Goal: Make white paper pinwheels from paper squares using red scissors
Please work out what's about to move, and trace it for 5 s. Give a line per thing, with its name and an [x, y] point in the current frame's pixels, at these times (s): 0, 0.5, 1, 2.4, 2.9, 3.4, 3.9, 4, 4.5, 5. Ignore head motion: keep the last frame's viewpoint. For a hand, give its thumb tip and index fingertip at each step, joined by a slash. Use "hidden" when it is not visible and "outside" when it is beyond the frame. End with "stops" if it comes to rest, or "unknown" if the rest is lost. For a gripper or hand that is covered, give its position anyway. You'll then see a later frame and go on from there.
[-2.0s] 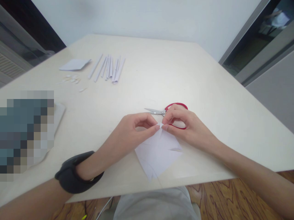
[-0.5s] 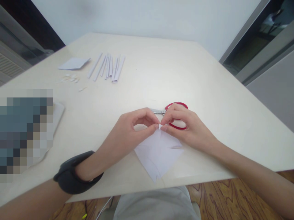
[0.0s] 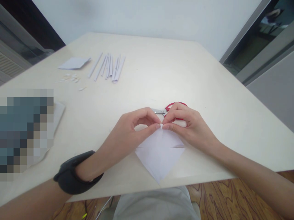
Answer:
white paper square with diagonal slits: [159, 149] [160, 150] [161, 148] [160, 151] [162, 150] [163, 148] [154, 152] [155, 152] [155, 164] [153, 168]
left hand: [160, 125]/[161, 128] [159, 126]/[161, 128] [161, 125]/[162, 127] [160, 125]/[159, 130] [161, 127]/[161, 129] [161, 127]/[161, 131] [159, 130]/[161, 132] [159, 131]/[162, 133] [164, 132]/[159, 139] [164, 137]/[169, 141]
right hand: [163, 125]/[164, 129] [163, 127]/[165, 130] [165, 126]/[165, 129] [164, 128]/[164, 131] [166, 127]/[167, 131] [167, 127]/[166, 131] [167, 131]/[171, 137] [167, 132]/[171, 137] [164, 133]/[165, 134] [167, 140]/[165, 141]

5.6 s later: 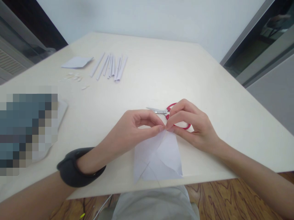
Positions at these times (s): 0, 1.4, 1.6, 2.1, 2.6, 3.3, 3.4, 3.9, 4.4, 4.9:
white paper square with diagonal slits: [157, 154] [155, 154] [156, 154] [154, 149] [150, 143] [149, 141] [148, 140] [148, 142] stops
red-handled scissors: [166, 112] [166, 112] [166, 112] [166, 112] [166, 113] [169, 115] [170, 115] [166, 119] stops
left hand: [163, 128]/[164, 131] [160, 126]/[163, 128] [162, 125]/[163, 128] [163, 128]/[164, 126] [159, 122]/[160, 124] [157, 115]/[156, 115] [157, 114]/[157, 114] [155, 116]/[155, 118] [157, 117]/[158, 117] [158, 116]/[159, 116]
right hand: [170, 128]/[167, 130] [167, 126]/[169, 126] [168, 125]/[169, 126] [168, 126]/[169, 127] [175, 117]/[172, 109] [167, 132]/[174, 117] [164, 133]/[173, 118] [165, 133]/[172, 119] [165, 133]/[172, 119] [163, 131]/[173, 121]

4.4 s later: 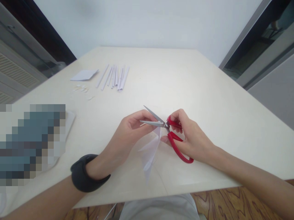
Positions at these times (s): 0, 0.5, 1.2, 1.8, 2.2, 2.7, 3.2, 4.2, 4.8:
white paper square with diagonal slits: [150, 151] [150, 151] [156, 152] [159, 154] [161, 154] [162, 154] [171, 149] [170, 153] [166, 146]
left hand: [158, 124]/[159, 125] [159, 124]/[160, 124] [163, 127]/[160, 128] [163, 129]/[162, 124] [162, 129]/[162, 120] [161, 131]/[163, 122] [168, 143]/[172, 133] [170, 149]/[176, 141] [169, 142]/[171, 141]
right hand: [167, 139]/[173, 126] [165, 137]/[174, 128] [174, 126]/[171, 119] [167, 134]/[161, 131] [165, 133]/[164, 129] [165, 134]/[163, 132] [169, 128]/[167, 131] [170, 135]/[166, 135] [171, 138]/[166, 139]

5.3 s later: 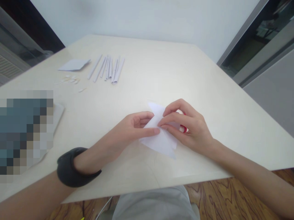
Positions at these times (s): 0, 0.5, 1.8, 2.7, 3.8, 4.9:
white paper square with diagonal slits: [159, 131] [159, 125] [157, 123] [152, 114] [149, 111] [154, 128]
left hand: [163, 130]/[168, 121] [158, 124]/[163, 119] [158, 124]/[157, 123] [149, 116]/[153, 113] [147, 111]/[144, 115] [157, 128]/[160, 124]
right hand: [167, 124]/[160, 127] [166, 123]/[164, 122] [167, 124]/[166, 126] [170, 123]/[165, 120] [172, 121]/[161, 120] [170, 126]/[163, 129]

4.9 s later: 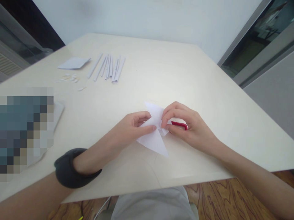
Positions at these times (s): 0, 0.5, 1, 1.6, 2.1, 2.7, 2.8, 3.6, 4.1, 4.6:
white paper square with diagonal slits: [155, 128] [155, 126] [149, 113] [153, 119] [154, 123] [156, 125] [156, 125] [156, 125] [156, 124] [157, 122]
left hand: [157, 128]/[161, 124] [154, 125]/[159, 121] [147, 116]/[152, 110] [152, 122]/[154, 118] [156, 127]/[154, 121] [158, 128]/[159, 120] [159, 128]/[160, 121] [159, 127]/[161, 120] [159, 127]/[160, 121] [156, 124]/[157, 122]
right hand: [170, 126]/[164, 130] [173, 124]/[165, 127] [172, 120]/[166, 122] [165, 125]/[166, 128] [166, 124]/[166, 125] [164, 126]/[167, 128] [164, 126]/[167, 128] [165, 125]/[167, 128] [166, 126]/[167, 128] [174, 112]/[172, 109]

